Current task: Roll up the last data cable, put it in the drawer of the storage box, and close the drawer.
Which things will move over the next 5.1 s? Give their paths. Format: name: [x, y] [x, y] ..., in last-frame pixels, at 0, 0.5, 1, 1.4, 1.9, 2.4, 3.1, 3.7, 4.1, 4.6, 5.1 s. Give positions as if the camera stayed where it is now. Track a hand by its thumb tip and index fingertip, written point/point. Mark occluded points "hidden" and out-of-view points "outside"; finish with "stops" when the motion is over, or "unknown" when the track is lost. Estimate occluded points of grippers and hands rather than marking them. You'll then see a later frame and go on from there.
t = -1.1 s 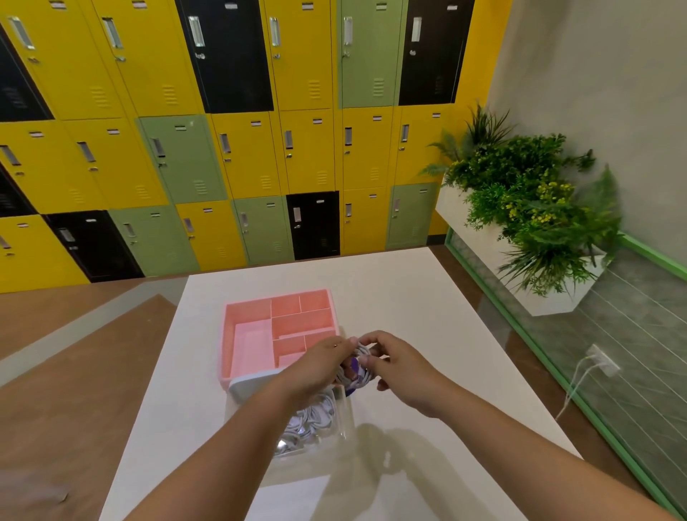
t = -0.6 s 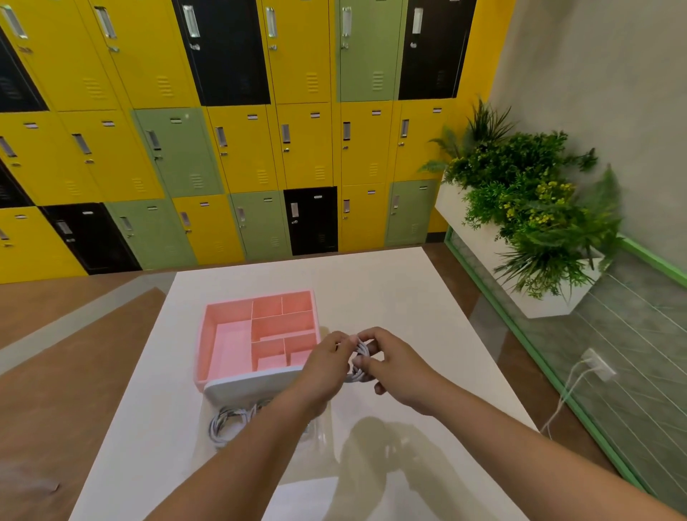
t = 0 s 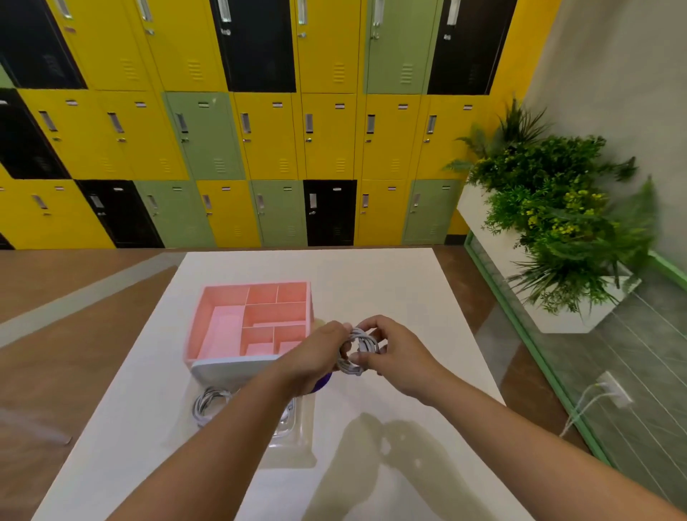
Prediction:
coiled white data cable: [359, 351] [305, 369] [263, 407] [269, 414] [258, 410] [263, 416] [265, 409] [260, 409] [267, 411] hidden hidden
white box lid: [238, 372] [238, 372] [238, 372] [238, 372] [238, 372] [238, 372] [238, 372] [238, 372] [234, 375] [224, 401] [227, 406]
left hand: [349, 323]/[357, 342] [303, 342]/[297, 364] [237, 410]/[250, 398] [237, 409]/[248, 402] [238, 410]/[247, 403] [238, 412]/[248, 407] [250, 415]/[246, 411] [228, 406]/[231, 396] [196, 379]/[201, 368] [195, 413]/[185, 407] [213, 419]/[209, 374]
right hand: [350, 356]/[355, 334] [310, 369]/[311, 351] [283, 401]/[265, 390] [283, 398]/[266, 398] [258, 413]/[258, 396] [276, 416]/[261, 401] [267, 425]/[264, 400] [266, 417]/[266, 390] [276, 377]/[284, 367] [266, 422]/[277, 403] [253, 419]/[274, 383]

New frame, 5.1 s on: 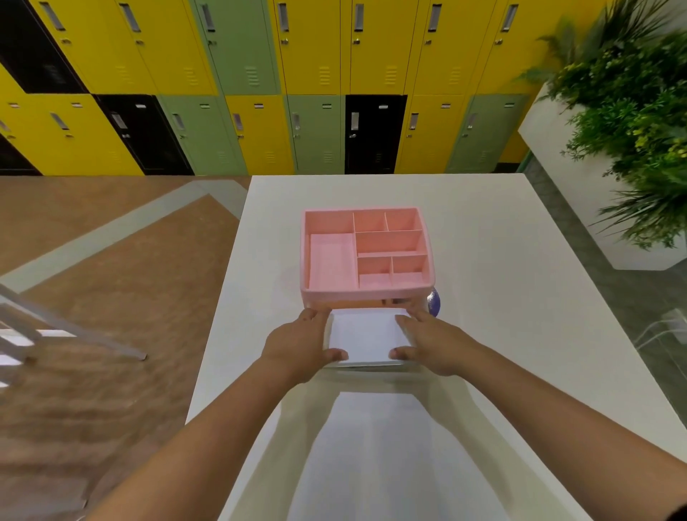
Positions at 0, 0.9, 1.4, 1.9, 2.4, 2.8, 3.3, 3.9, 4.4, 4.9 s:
left hand: [346, 348]/[329, 303] [350, 366]/[338, 297] [328, 356]/[338, 293] [333, 364]/[341, 295] [327, 367]/[337, 298] [324, 361]/[340, 295] [324, 342]/[334, 300] [325, 349]/[336, 304] [328, 357]/[337, 307] [328, 359]/[341, 309]
right hand: [390, 349]/[397, 314] [395, 370]/[384, 297] [398, 366]/[385, 295] [403, 369]/[383, 296] [402, 367]/[382, 295] [400, 364]/[386, 293] [415, 359]/[395, 303] [403, 364]/[393, 304] [402, 367]/[394, 314] [422, 363]/[397, 317]

